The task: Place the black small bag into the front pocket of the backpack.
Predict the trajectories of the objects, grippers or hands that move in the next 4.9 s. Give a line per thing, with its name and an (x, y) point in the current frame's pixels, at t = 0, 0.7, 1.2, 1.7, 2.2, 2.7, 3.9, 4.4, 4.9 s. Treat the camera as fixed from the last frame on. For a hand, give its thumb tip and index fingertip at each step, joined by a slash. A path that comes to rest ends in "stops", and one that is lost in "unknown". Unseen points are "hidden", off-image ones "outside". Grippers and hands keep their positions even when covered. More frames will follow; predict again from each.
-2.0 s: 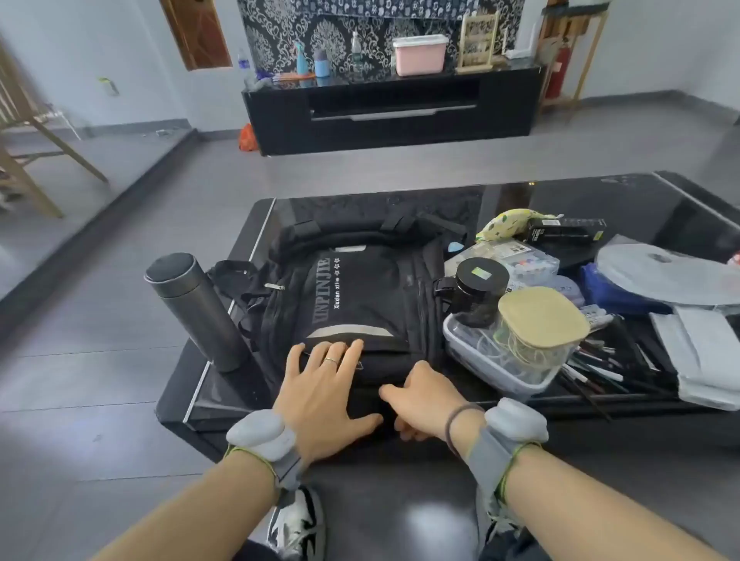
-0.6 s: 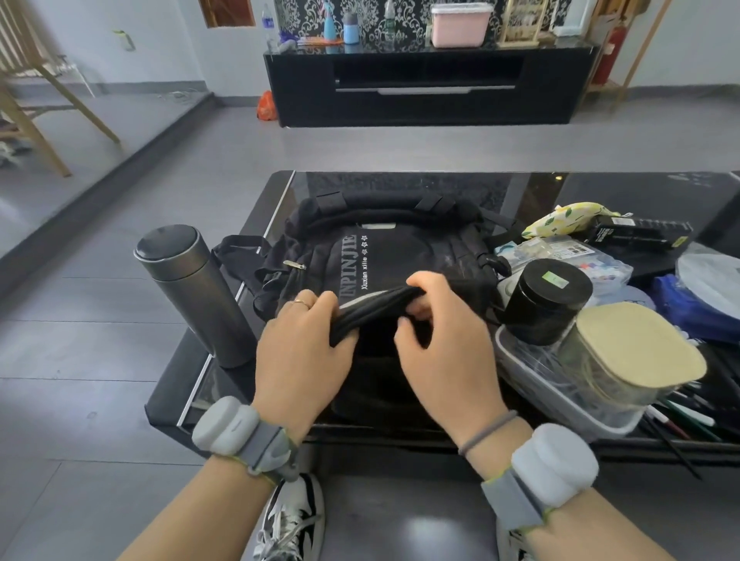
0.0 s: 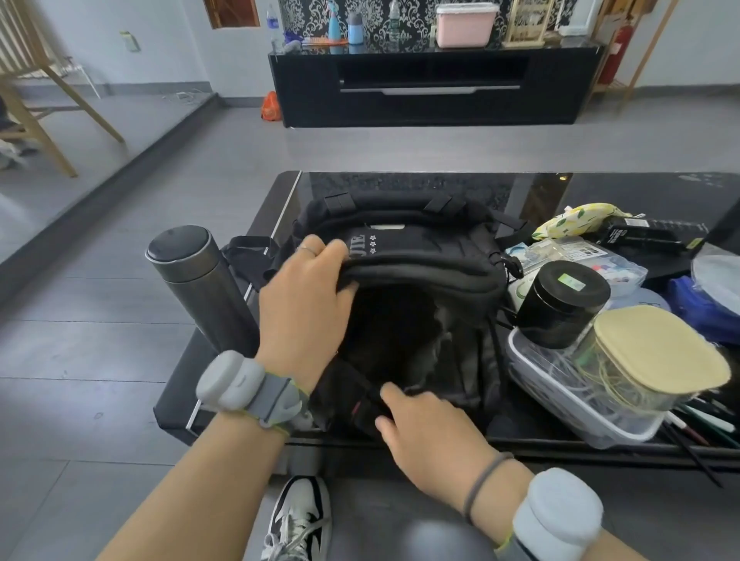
black backpack: (393, 310) (389, 318) (398, 346) (394, 343) (403, 348) (408, 349) (383, 329) (365, 274) (385, 327)
left hand: (349, 274)/(341, 266) (339, 255)/(334, 248) (336, 233)/(329, 230) (395, 303)/(388, 279) (388, 271)/(379, 252) (358, 237)/(357, 230) (342, 224)/(352, 195) (354, 236)/(370, 202) (350, 229)/(364, 200)
right hand: (376, 405)/(383, 391) (354, 449)/(355, 437) (375, 372)/(416, 405) (390, 301)/(384, 299) (406, 298)/(386, 270) (547, 298)/(595, 236) (371, 305)/(383, 281) unknown

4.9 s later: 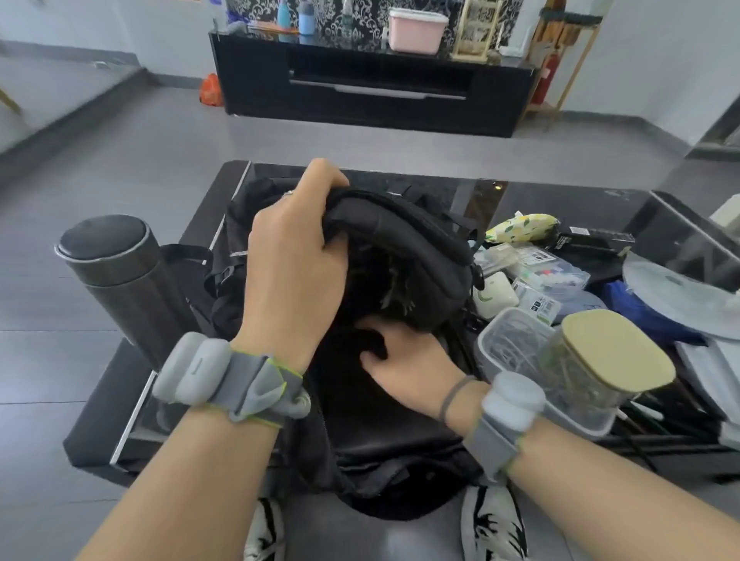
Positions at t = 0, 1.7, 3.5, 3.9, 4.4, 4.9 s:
black backpack: (364, 335) (364, 334) (366, 335) (374, 335) (391, 330) (404, 329)
left hand: (325, 226)/(343, 194) (325, 229)/(344, 197) (337, 219)/(354, 195) (340, 235)/(359, 204) (354, 224)/(367, 201) (414, 234)/(419, 213)
right hand: (360, 346)/(354, 327) (367, 314)/(367, 293) (370, 321)/(355, 288) (447, 414)/(430, 384) (478, 323)/(476, 289) (472, 332)/(468, 297)

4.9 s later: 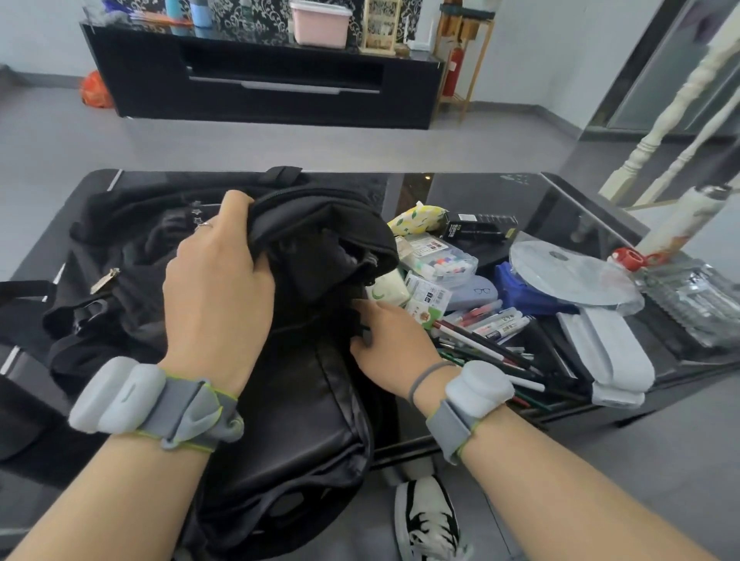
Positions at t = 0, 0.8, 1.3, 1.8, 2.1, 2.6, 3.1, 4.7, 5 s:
black backpack: (249, 353) (282, 332) (284, 328) (274, 334) (270, 340) (235, 353) (200, 356) (243, 302) (231, 319)
white folded pouch: (608, 353) (608, 353) (591, 334) (603, 326) (601, 287) (243, 376) (229, 338) (259, 298) (259, 298)
yellow lemon-print pouch: (417, 220) (417, 220) (417, 220) (417, 220) (417, 220) (417, 220) (417, 220) (411, 205) (390, 213)
left hand: (248, 244)/(251, 220) (313, 303)/(313, 287) (324, 320)/(323, 307) (317, 305)/(315, 297) (290, 268)/(292, 251) (199, 237)/(216, 208) (156, 234)/(180, 207) (198, 208)/(208, 200) (183, 192)/(195, 177)
right hand: (356, 337)/(353, 299) (542, 321)/(552, 294) (597, 359)/(606, 322) (637, 342)/(624, 310) (634, 294)/(622, 257) (277, 393)/(241, 354) (257, 329)/(243, 297) (417, 241)/(421, 238) (412, 201)/(417, 206)

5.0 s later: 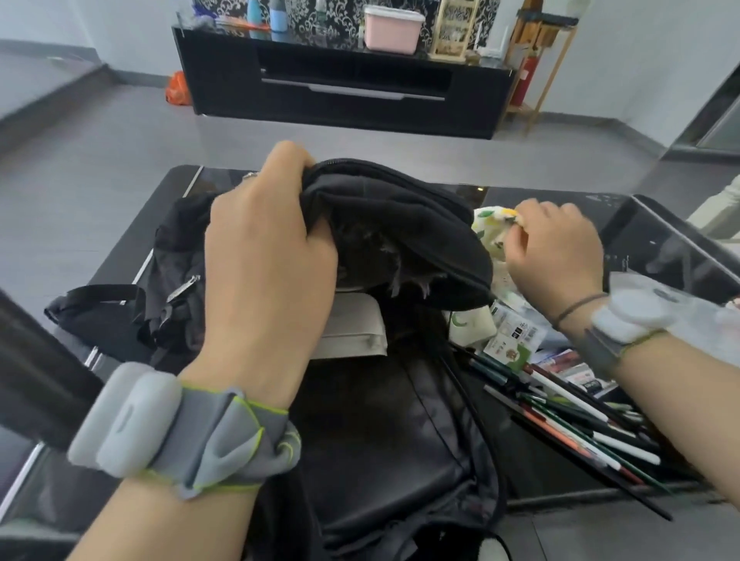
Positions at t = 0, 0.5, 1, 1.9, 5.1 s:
black backpack: (335, 353) (313, 388) (303, 378) (334, 393) hidden
yellow lemon-print pouch: (495, 237) (427, 364) (371, 322) (356, 367) hidden
left hand: (301, 206)/(314, 189) (304, 235)/(319, 201) (301, 235)/(319, 205) (322, 267)/(342, 235) unknown
right hand: (520, 225)/(524, 231) (335, 322)/(335, 317) (288, 345)/(301, 370) (504, 354)/(510, 343) unknown

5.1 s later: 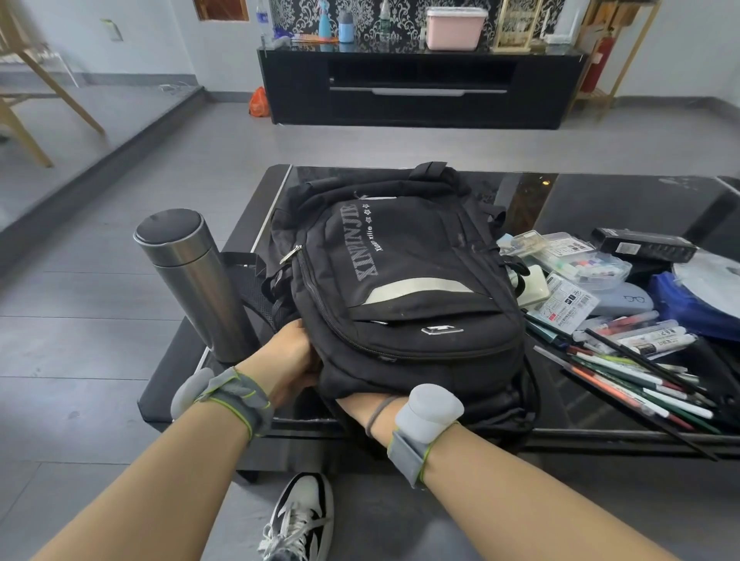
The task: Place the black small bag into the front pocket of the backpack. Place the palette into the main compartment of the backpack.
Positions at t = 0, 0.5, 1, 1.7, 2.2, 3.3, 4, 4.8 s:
black backpack: hidden hidden (393, 288) (395, 294) (411, 305) (409, 299) (413, 303) (413, 307)

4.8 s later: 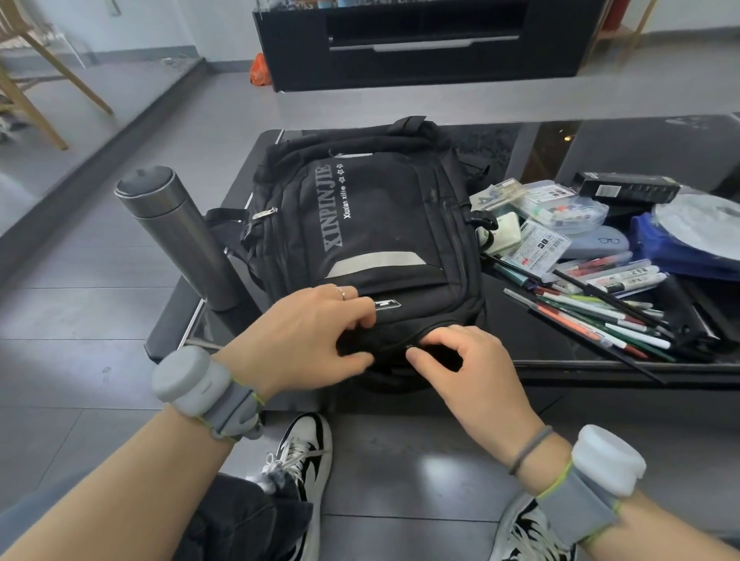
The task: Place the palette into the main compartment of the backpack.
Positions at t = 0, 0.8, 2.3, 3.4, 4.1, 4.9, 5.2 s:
left hand: (369, 354)/(364, 332) (398, 308)/(385, 299) (414, 304)/(402, 297) (396, 336)/(393, 319) stops
right hand: (410, 346)/(415, 353) (471, 280)/(468, 314) (411, 346)/(430, 324) (419, 342)/(442, 292) (414, 350)/(448, 285) (418, 338)/(443, 288) (426, 336)/(448, 293)

